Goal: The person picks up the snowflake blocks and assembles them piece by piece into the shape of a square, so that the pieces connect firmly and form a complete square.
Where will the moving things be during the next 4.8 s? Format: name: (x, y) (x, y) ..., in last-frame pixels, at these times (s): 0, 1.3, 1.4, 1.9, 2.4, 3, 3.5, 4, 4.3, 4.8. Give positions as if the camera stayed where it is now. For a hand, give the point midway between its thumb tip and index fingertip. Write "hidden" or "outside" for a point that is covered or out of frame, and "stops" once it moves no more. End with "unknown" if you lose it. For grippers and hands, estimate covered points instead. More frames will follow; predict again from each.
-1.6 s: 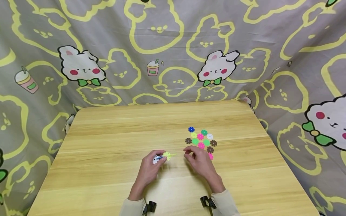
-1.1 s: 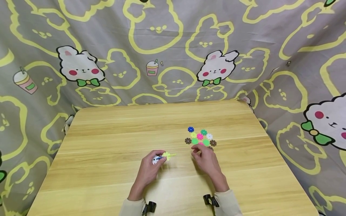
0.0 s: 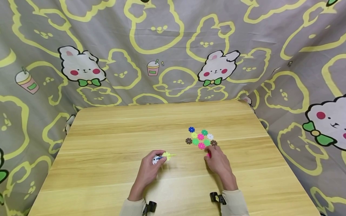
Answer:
pink snowflake block: (209, 155) (210, 155) (210, 155) (209, 154) (204, 152) (200, 151) (195, 150) (191, 151) (189, 152) (185, 153)
right hand: (206, 154) (209, 158) (209, 158) (206, 157) (200, 152) (198, 153) (194, 152) (191, 153) (188, 153) (184, 154)

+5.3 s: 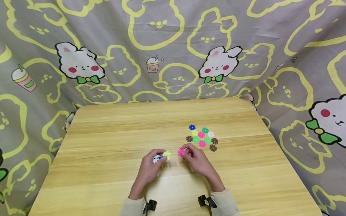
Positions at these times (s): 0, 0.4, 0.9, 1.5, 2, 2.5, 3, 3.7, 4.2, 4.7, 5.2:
white, blue and yellow snowflake block chain: (165, 156) (166, 156) (166, 156) (166, 156) (166, 156) (166, 156) (165, 154) (166, 155) (168, 160) (168, 167) (166, 168)
pink snowflake block: (182, 152) (181, 153) (181, 153) (180, 152) (179, 153) (179, 153) (178, 150) (178, 147) (176, 149) (171, 152) (169, 153)
right hand: (181, 154) (180, 154) (180, 153) (179, 153) (178, 154) (179, 154) (177, 149) (179, 146) (176, 147) (171, 148) (168, 149)

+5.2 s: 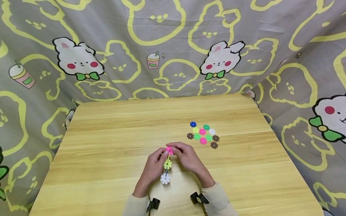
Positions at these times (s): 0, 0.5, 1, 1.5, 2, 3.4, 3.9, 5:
white, blue and yellow snowflake block chain: (167, 166) (165, 165) (163, 163) stops
pink snowflake block: (170, 151) (167, 149) (164, 147) stops
brown snowflake block: (214, 145) (214, 145) (214, 145) hidden hidden (215, 145) (215, 144) (202, 141)
left hand: (170, 153) (167, 152) (164, 151) stops
right hand: (169, 147) (173, 146) (187, 141) (202, 139) (211, 141) (216, 143) (215, 145) (200, 143)

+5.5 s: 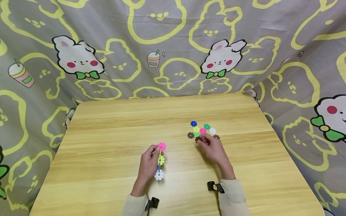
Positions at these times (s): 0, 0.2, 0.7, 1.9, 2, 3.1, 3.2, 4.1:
brown snowflake block: (198, 139) (196, 139) (190, 139) (180, 142) (178, 143) (171, 146) stops
right hand: (198, 142) (197, 141) (190, 140) (181, 145) (179, 146) (172, 150) (171, 150) (169, 150)

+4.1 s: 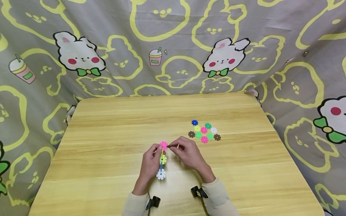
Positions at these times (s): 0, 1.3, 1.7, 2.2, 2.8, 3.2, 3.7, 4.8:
right hand: (170, 149) (170, 150) (170, 149) (170, 149) (171, 149) (174, 148) (178, 146) (193, 141)

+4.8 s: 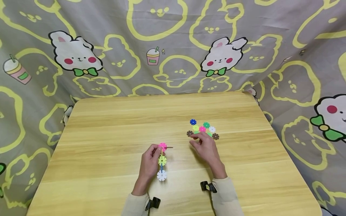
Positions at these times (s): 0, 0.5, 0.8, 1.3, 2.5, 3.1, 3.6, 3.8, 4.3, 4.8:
pink snowflake block: (203, 139) (203, 139) (203, 139) (203, 139) (203, 141) (196, 138) (190, 139) (188, 140) (180, 143) (177, 145)
right hand: (191, 140) (196, 140) (199, 140) (202, 138) (202, 141) (195, 138) (190, 139) (188, 140) (180, 145) (177, 146)

